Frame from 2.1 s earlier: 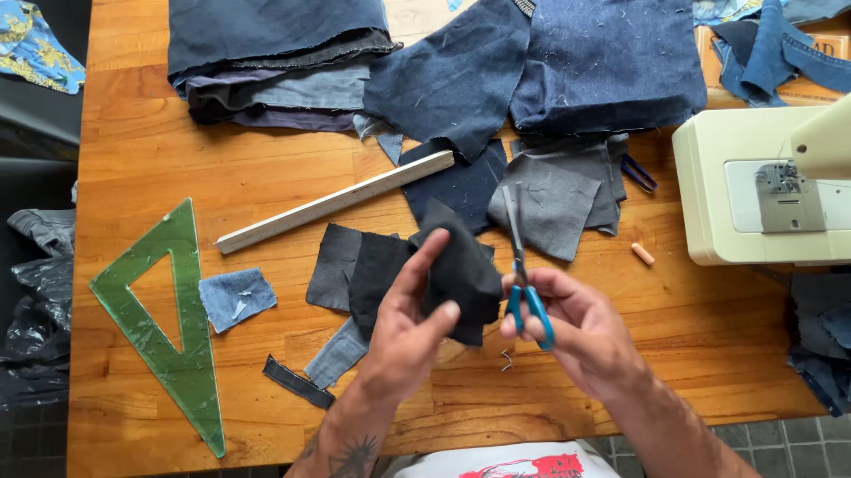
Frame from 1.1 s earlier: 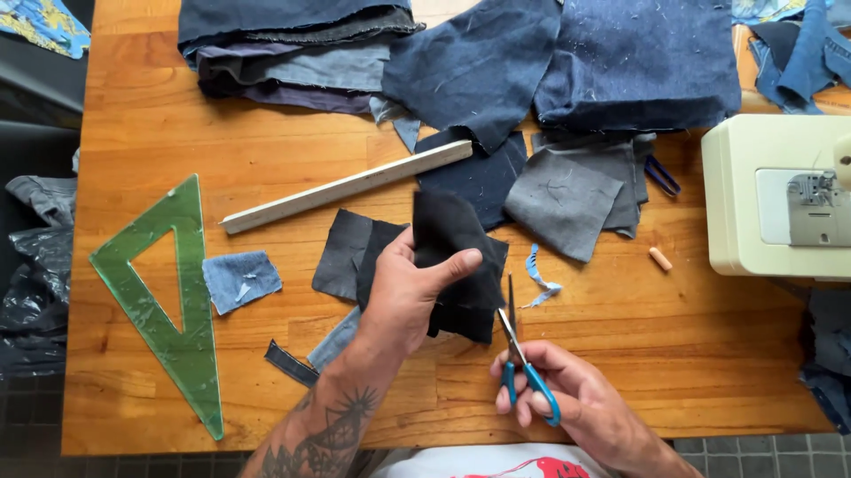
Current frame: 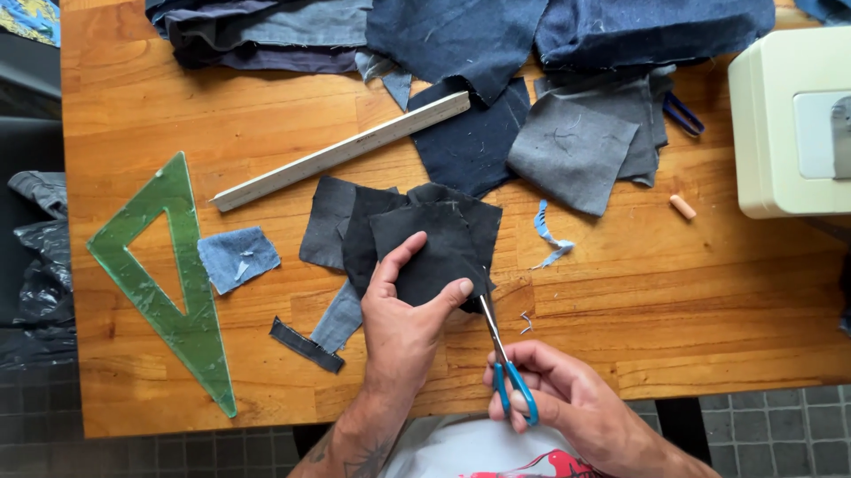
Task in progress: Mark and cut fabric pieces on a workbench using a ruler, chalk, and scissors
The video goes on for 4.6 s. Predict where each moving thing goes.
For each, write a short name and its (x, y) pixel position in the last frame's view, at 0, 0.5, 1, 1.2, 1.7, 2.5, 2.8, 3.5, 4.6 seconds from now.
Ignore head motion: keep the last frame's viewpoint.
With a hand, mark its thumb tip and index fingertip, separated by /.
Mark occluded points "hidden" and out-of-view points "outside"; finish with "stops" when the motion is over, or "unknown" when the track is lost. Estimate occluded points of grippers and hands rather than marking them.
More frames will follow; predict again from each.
blue-handled scissors: (500, 353) (489, 343) (489, 345) (489, 338) (490, 335) (494, 335) (495, 331) (495, 330) (499, 324)
black fabric square with chalk line: (428, 252) (427, 255) (428, 254) (431, 258) (432, 257) (436, 263) (440, 265) (442, 266) (448, 274)
left hand: (466, 282)/(424, 238) (468, 291)/(422, 242) (470, 291)/(422, 240) (471, 297)/(427, 243) (473, 296)/(428, 241) (476, 301)/(432, 245) (479, 306)/(436, 247) (481, 307)/(436, 246) (486, 316)/(445, 252)
right hand: (516, 396)/(490, 364) (497, 383)/(481, 352) (496, 388)/(480, 353) (496, 378)/(481, 344) (500, 377)/(483, 343) (503, 381)/(490, 344) (508, 371)/(488, 338) (509, 374)/(491, 340) (512, 365)/(490, 331)

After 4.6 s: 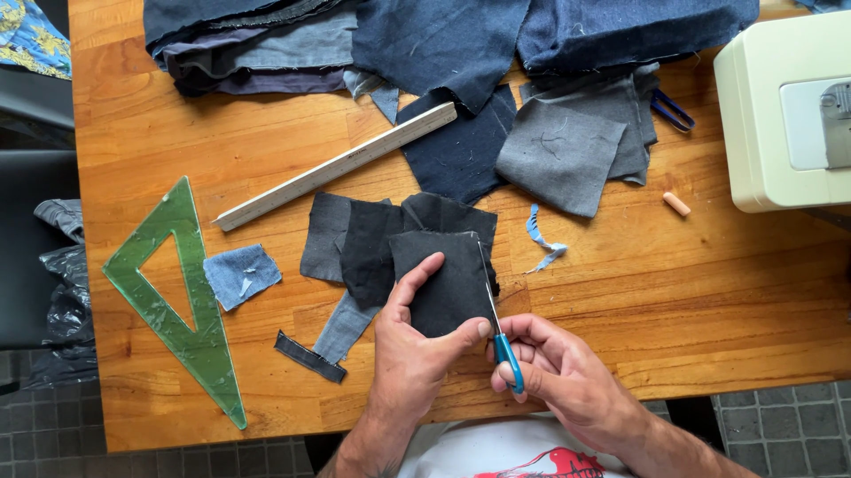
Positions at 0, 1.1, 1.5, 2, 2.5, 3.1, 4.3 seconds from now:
blue-handled scissors: (497, 329) (500, 325) (528, 348) (543, 358) (540, 359) (539, 358) (544, 352)
black fabric square with chalk line: (444, 281) (446, 281) (443, 269) (473, 281) (473, 325) (477, 329) (484, 324)
left hand: (483, 323)/(442, 260) (485, 329)/(438, 253) (458, 296)/(432, 219) (487, 306)/(465, 296) (505, 323)/(490, 330) (508, 329)/(504, 334) (517, 333)/(488, 347)
right hand: (510, 370)/(490, 337) (510, 367)/(497, 335) (561, 404)/(528, 355) (573, 423)/(541, 372) (561, 407)/(534, 358) (566, 406)/(533, 359) (579, 403)/(538, 351)

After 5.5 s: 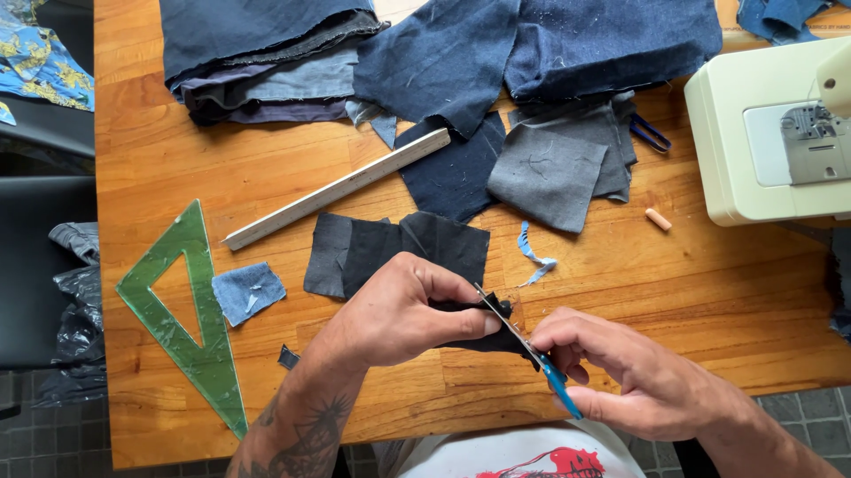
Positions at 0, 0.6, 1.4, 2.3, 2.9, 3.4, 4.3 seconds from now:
blue-handled scissors: (533, 352) (536, 346) (533, 337) (583, 292) (675, 267) (702, 262) (710, 261)
black fabric square with chalk line: (481, 332) (491, 324) (500, 321) (493, 321) (558, 206) (584, 121) (554, 188)
left hand: (494, 324)/(499, 327) (495, 315)/(496, 320) (493, 305)/(494, 315) (502, 296)/(497, 297) (581, 149)/(575, 151) (623, 71)/(619, 71) (529, 191)/(518, 182)
right hand: (562, 390)/(528, 354) (558, 384)/(528, 348) (558, 379)/(529, 339) (589, 331)/(579, 279) (717, 317)/(704, 320) (724, 297)/(719, 295) (651, 283)/(649, 268)

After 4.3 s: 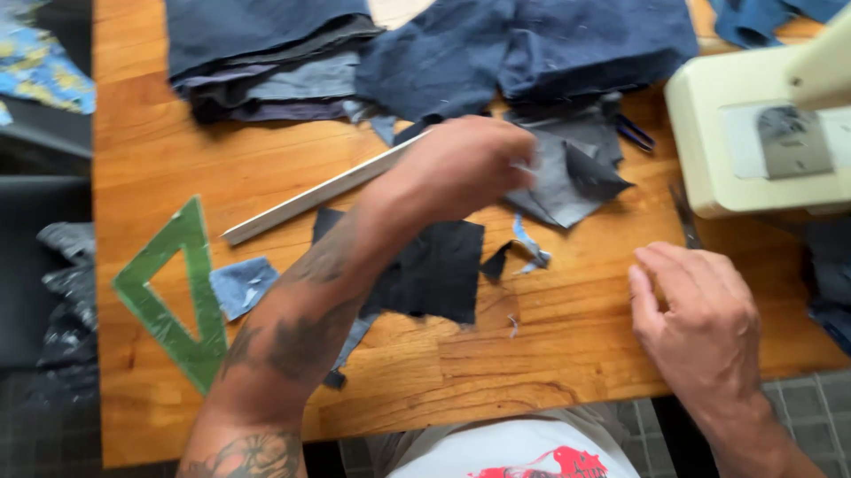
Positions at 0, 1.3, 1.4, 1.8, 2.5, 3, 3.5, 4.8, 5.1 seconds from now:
black fabric square: (432, 272) (521, 236) (529, 241) (567, 227) (557, 315) (561, 159) (543, 157) hidden hidden
black fabric square: hidden (355, 316) (382, 313) (372, 310) (370, 279) (370, 279) (373, 296) (540, 191) (530, 178)
dark grey fabric square: hidden hidden hidden hidden (374, 228) (374, 228) (374, 228) (374, 228) (391, 259)
left hand: (523, 180)/(512, 172) (434, 265)/(440, 234) (434, 253)/(437, 250) (412, 246)/(405, 254) (542, 309)/(537, 251) (535, 145)/(519, 130) (368, 246)/(343, 231) (521, 156)/(512, 164) (387, 234)/(353, 228)
right hand: (640, 266)/(638, 252) (530, 196)/(524, 181) (537, 202)/(533, 190) (569, 279)/(552, 268) (578, 304)/(574, 289) (583, 117)/(590, 106) (556, 168)/(554, 162) (591, 142)/(563, 125) (604, 204)/(560, 163)

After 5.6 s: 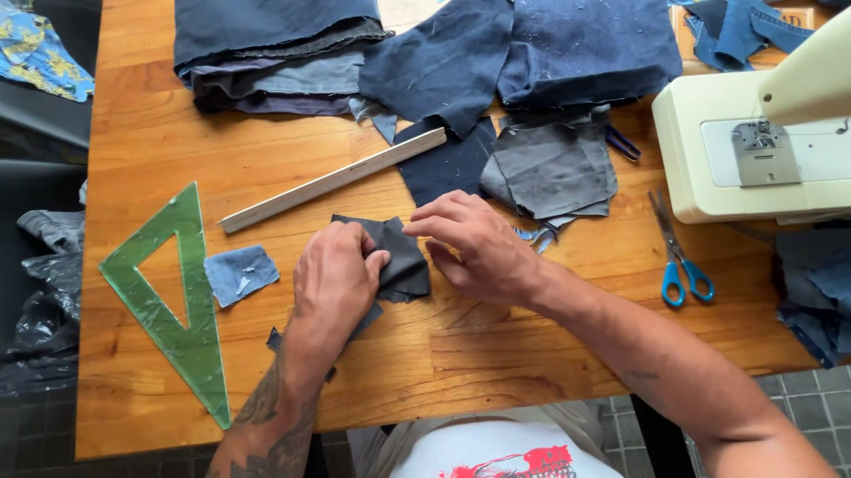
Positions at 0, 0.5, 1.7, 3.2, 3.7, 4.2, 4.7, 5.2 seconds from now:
dark grey fabric square: (394, 255) (532, 209) hidden hidden hidden hidden hidden hidden
dark grey fabric square: (340, 225) (340, 225) (544, 159) (527, 157) stops
wooden ruler stick: (334, 182) (334, 182) (334, 182) (202, 147) (206, 158) (208, 172) stops
angular dark blue denim piece: (439, 66) (439, 66) (439, 66) (439, 66) (435, 46) outside outside outside
dark blue denim length: (273, 27) (273, 27) (273, 27) (273, 27) (273, 27) outside outside hidden
grey denim trouser leg: hidden hidden hidden hidden hidden hidden (322, 43) (300, 19)
purple fabric length: (273, 102) (273, 102) (273, 102) (273, 102) (273, 102) (273, 102) (240, 13) (276, 73)
left hand: (387, 259)/(368, 256) (527, 177)/(525, 163) (475, 172)/(463, 160) (196, 144)/(199, 140) (200, 138)/(200, 128) (377, 48)/outside outside (77, 86)/(54, 89)
right hand: (431, 244)/(403, 233) (547, 214)/(550, 186) (554, 162)/(577, 120) (508, 34)/(516, 13) outside outside (426, 20)/(441, 1) outside/(463, 0)

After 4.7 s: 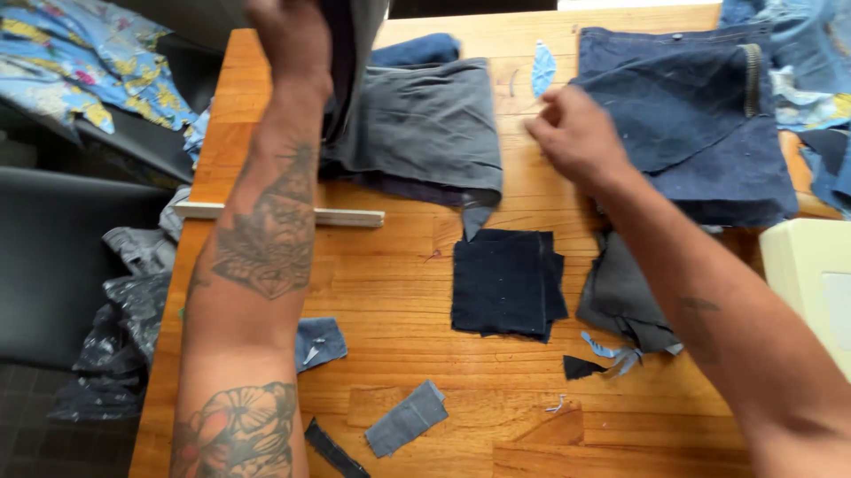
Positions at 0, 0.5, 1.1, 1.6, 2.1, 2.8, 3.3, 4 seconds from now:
grey denim trouser leg: (419, 126) (401, 101) (393, 106) (388, 92) (521, 75) (484, 80) (456, 162) (456, 162)
light blue denim trouser leg: (422, 167) (422, 167) (422, 167) (422, 167) (422, 167) (391, 119) (279, 201) (389, 355)
purple fabric length: (348, 93) (371, 149) (351, 149) stops
left hand: (318, 15)/(313, 11) (190, 138)/(169, 137) (238, 161)/(266, 135) (212, 55)/(224, 47) (314, 129)/(293, 116) (290, 99)/(289, 109) (163, 181)/(185, 187) (340, 426)/(299, 396)
right hand: (525, 120)/(540, 101) (552, 97)/(559, 100) (491, 144)/(492, 133) (538, 67)/(539, 73) (704, 60)/(708, 51) (551, 117)/(552, 82) (657, 151)/(636, 140) (471, 390)/(449, 385)

